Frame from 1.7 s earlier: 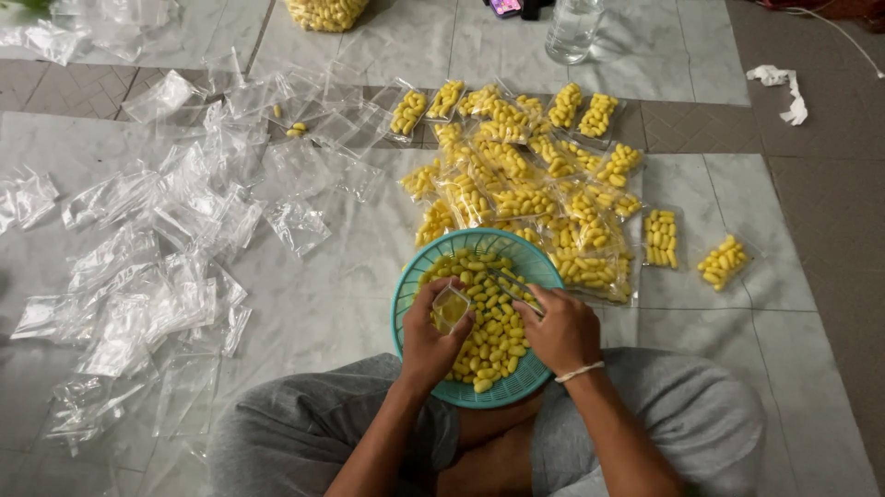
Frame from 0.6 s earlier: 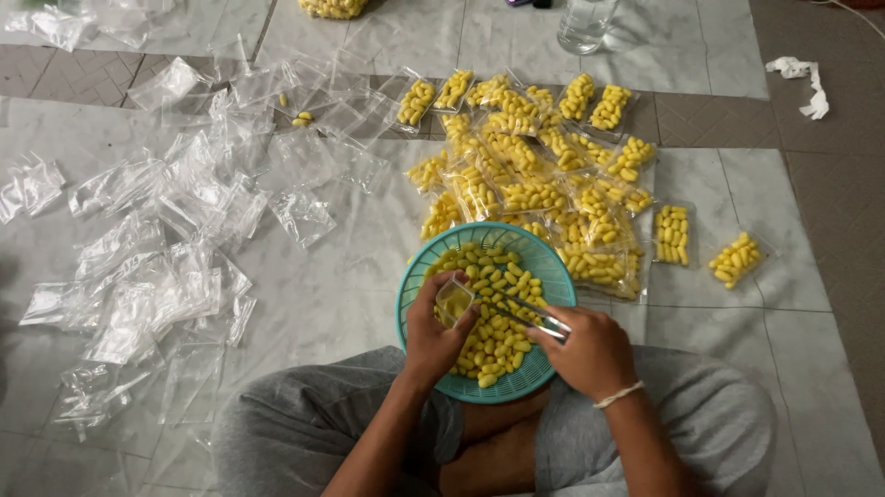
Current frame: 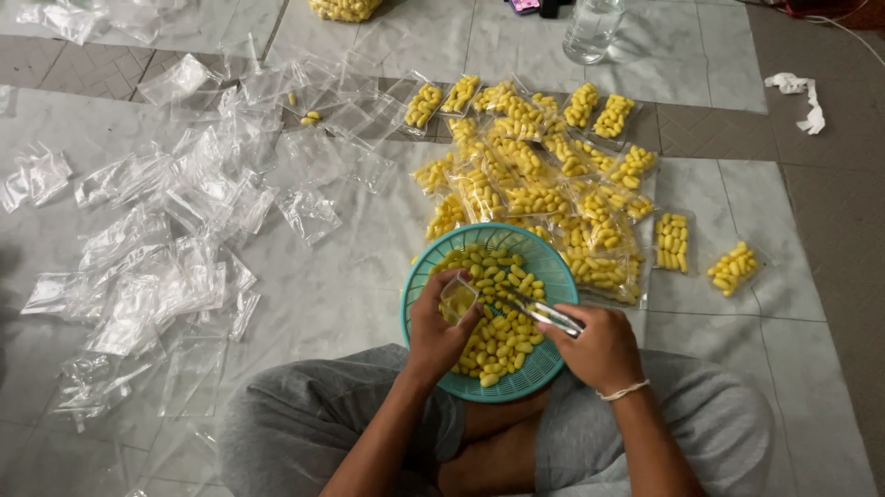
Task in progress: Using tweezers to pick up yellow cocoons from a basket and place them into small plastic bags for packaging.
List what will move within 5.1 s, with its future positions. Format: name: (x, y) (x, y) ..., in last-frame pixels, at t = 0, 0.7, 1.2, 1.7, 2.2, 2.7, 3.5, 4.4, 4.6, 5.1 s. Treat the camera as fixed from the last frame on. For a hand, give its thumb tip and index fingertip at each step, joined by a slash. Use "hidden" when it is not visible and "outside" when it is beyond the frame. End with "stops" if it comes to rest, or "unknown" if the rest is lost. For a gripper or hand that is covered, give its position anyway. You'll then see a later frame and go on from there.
metal tongs: (542, 312) (526, 320) (547, 307) (534, 290) (549, 296) (525, 326) (515, 333) (511, 318) (518, 307) (525, 298)
right hand: (539, 328)/(552, 312) (526, 333)/(536, 322) (540, 324)/(557, 307) (539, 314)/(551, 298) (552, 318)/(560, 297) (535, 344)/(543, 332) (526, 349)/(532, 329) (513, 331)/(525, 316) (519, 324)/(531, 307) (524, 316)/(538, 302)

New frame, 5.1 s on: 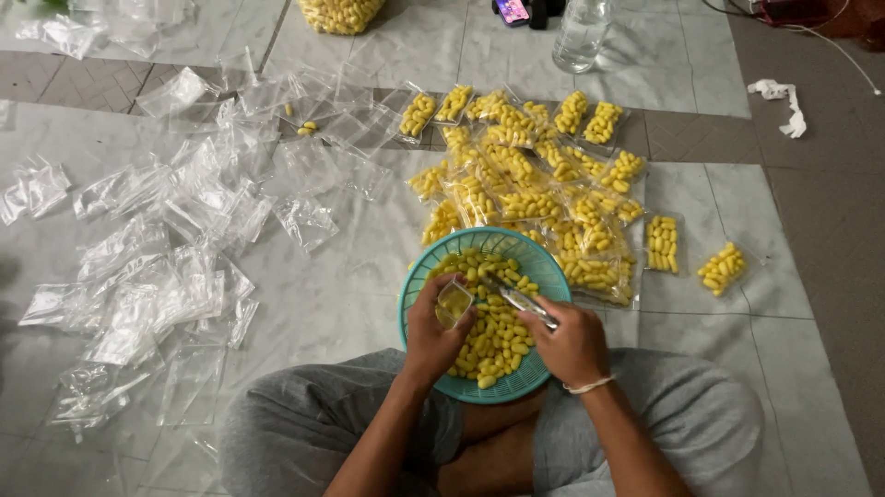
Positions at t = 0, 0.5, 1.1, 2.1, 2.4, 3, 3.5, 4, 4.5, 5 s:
metal tongs: (520, 300) (529, 299) (512, 338) (523, 348) (520, 326) (510, 321) (517, 311) (499, 342) (521, 318) (511, 312)
right hand: (519, 317)/(533, 304) (534, 322)/(541, 301) (521, 348)/(530, 346) (519, 360)/(541, 357) (527, 337)/(534, 332) (517, 336)/(525, 326) (529, 331)/(531, 305) (497, 352)/(513, 341) (520, 334)/(531, 314) (514, 323)/(519, 314)

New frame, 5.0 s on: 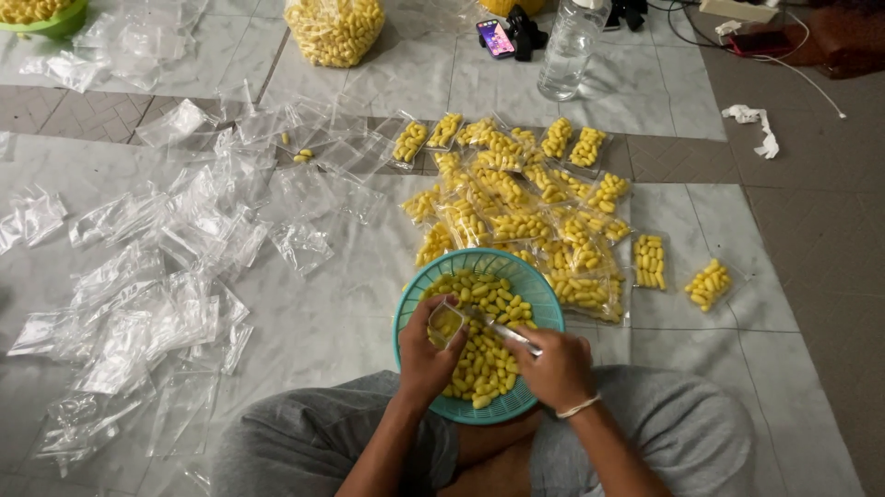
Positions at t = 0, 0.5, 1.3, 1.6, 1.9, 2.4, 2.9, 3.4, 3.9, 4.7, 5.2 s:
metal tongs: (503, 331) (506, 334) (527, 316) (509, 332) (535, 311) (529, 313) (528, 314) (540, 311) (497, 351) (527, 320) (497, 335)
right hand: (506, 342)/(511, 333) (522, 350)/(522, 326) (537, 338)/(542, 312) (524, 350)/(525, 324) (545, 327)/(551, 309) (537, 326)/(542, 326) (537, 333)/(540, 317) (552, 330)/(555, 315) (493, 360)/(513, 373) (529, 337)/(539, 322) (491, 344)/(504, 333)

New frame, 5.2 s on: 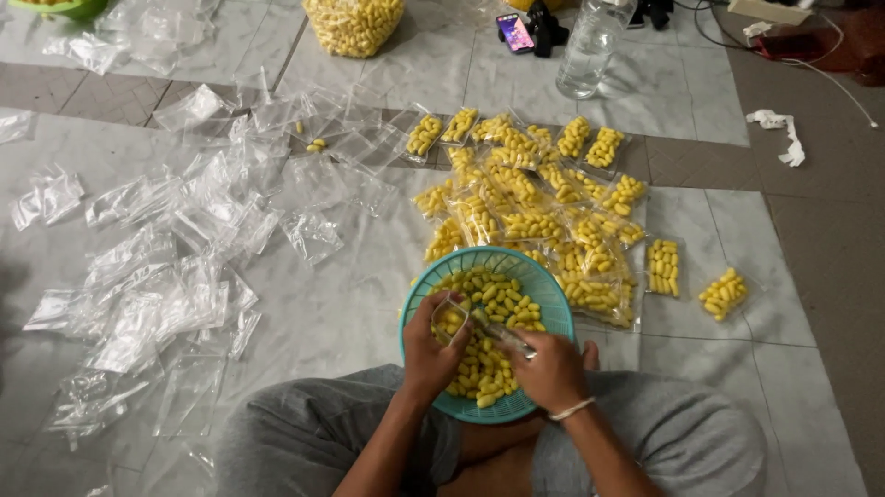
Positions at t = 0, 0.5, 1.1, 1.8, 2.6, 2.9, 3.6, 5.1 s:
metal tongs: (503, 335) (518, 335) (505, 359) (511, 339) (525, 324) (499, 327) (483, 337) (483, 337)
small clear bag of cocoons: (449, 323) (450, 324) (464, 323) (444, 326) (468, 334) (478, 353) (486, 374) (496, 381)
left hand: (471, 318)/(459, 297) (479, 326)/(466, 295) (476, 328)/(473, 288) (462, 322)/(455, 289) (487, 328)/(482, 301) (477, 322)/(482, 303) (501, 342)/(505, 337) (503, 346)/(501, 350)
right hand: (497, 344)/(510, 333) (529, 355)/(535, 327) (505, 372)/(528, 392) (510, 349)/(519, 343) (525, 347)/(538, 322) (517, 354)/(528, 325) (510, 345)/(505, 341) (512, 347)/(507, 353)

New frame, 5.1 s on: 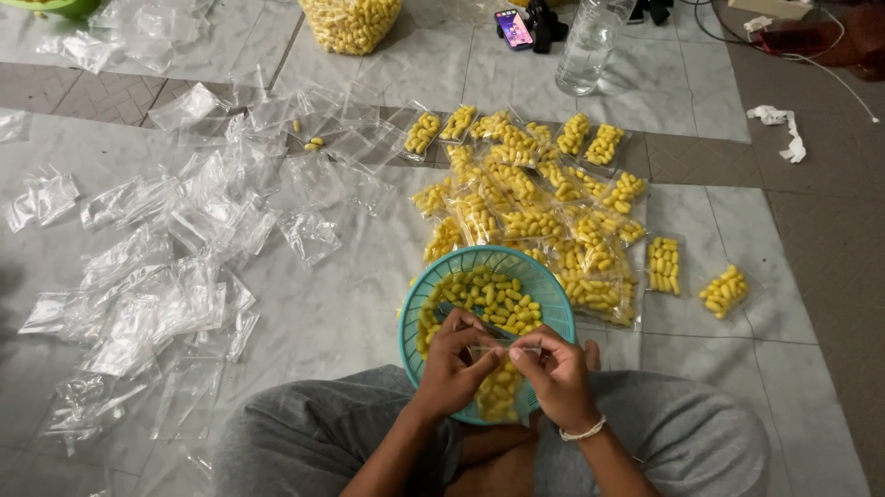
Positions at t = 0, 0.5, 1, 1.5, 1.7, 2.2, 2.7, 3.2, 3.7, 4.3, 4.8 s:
small clear bag of cocoons: (499, 384) (509, 396) (526, 313) (504, 321) (498, 327) (592, 322) outside stops
teal plastic basket: (487, 334) (487, 334) (487, 334) (487, 334) (487, 334) (487, 334) (487, 334) (487, 334) (487, 334) (489, 350) (516, 414)
left hand: (505, 346)/(503, 350) (510, 353)/(506, 356) (451, 308)/(435, 289) (446, 309)/(430, 287) (425, 320)/(404, 299) (380, 451)/(357, 430) (305, 474)/(207, 434) outside outside outside outside
right hand: (514, 348)/(509, 353) (516, 352)/(518, 365) (574, 319)/(580, 304) (525, 342)/(540, 306) (518, 360)/(530, 305) (569, 338)/(639, 273) (650, 479)/(713, 431) outside/(724, 489) outside/(713, 491) (552, 393)/(566, 402) (604, 461)/(619, 476)

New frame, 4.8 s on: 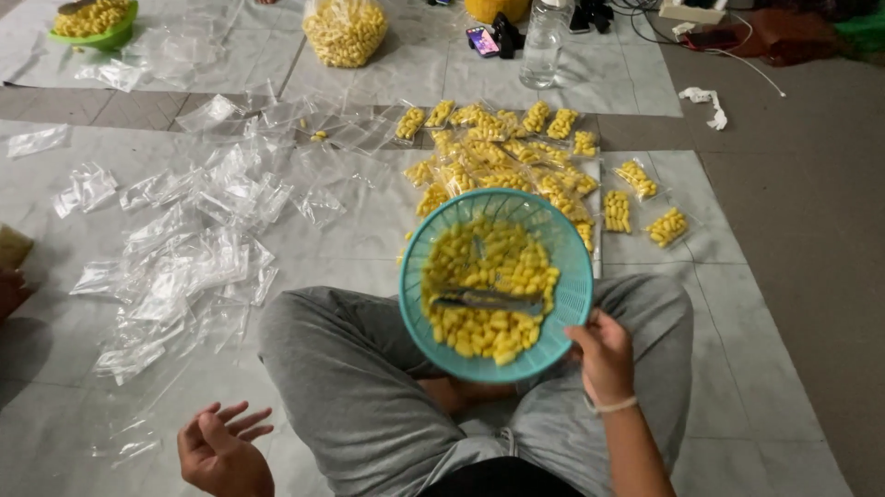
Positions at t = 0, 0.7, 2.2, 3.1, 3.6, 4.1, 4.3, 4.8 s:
teal plastic basket: (495, 286) (481, 352) stops
empty clear plastic bag: hidden (466, 386) (499, 423) (525, 439) (524, 430) (523, 428) (521, 429) (527, 405)
left hand: (207, 413)/(223, 409) (453, 416)/(440, 389) (491, 470)/(475, 405) outside/(507, 465) (504, 490)/(509, 472) (509, 489)/(510, 472) (508, 486)/(508, 473) (513, 475)/(507, 464)
right hand: (568, 325)/(580, 333) (509, 391)/(507, 355) (505, 487)/(491, 462) outside/(518, 477) (500, 496)/(522, 474) (505, 493)/(521, 475) (506, 490)/(521, 472) (509, 465)/(506, 458)

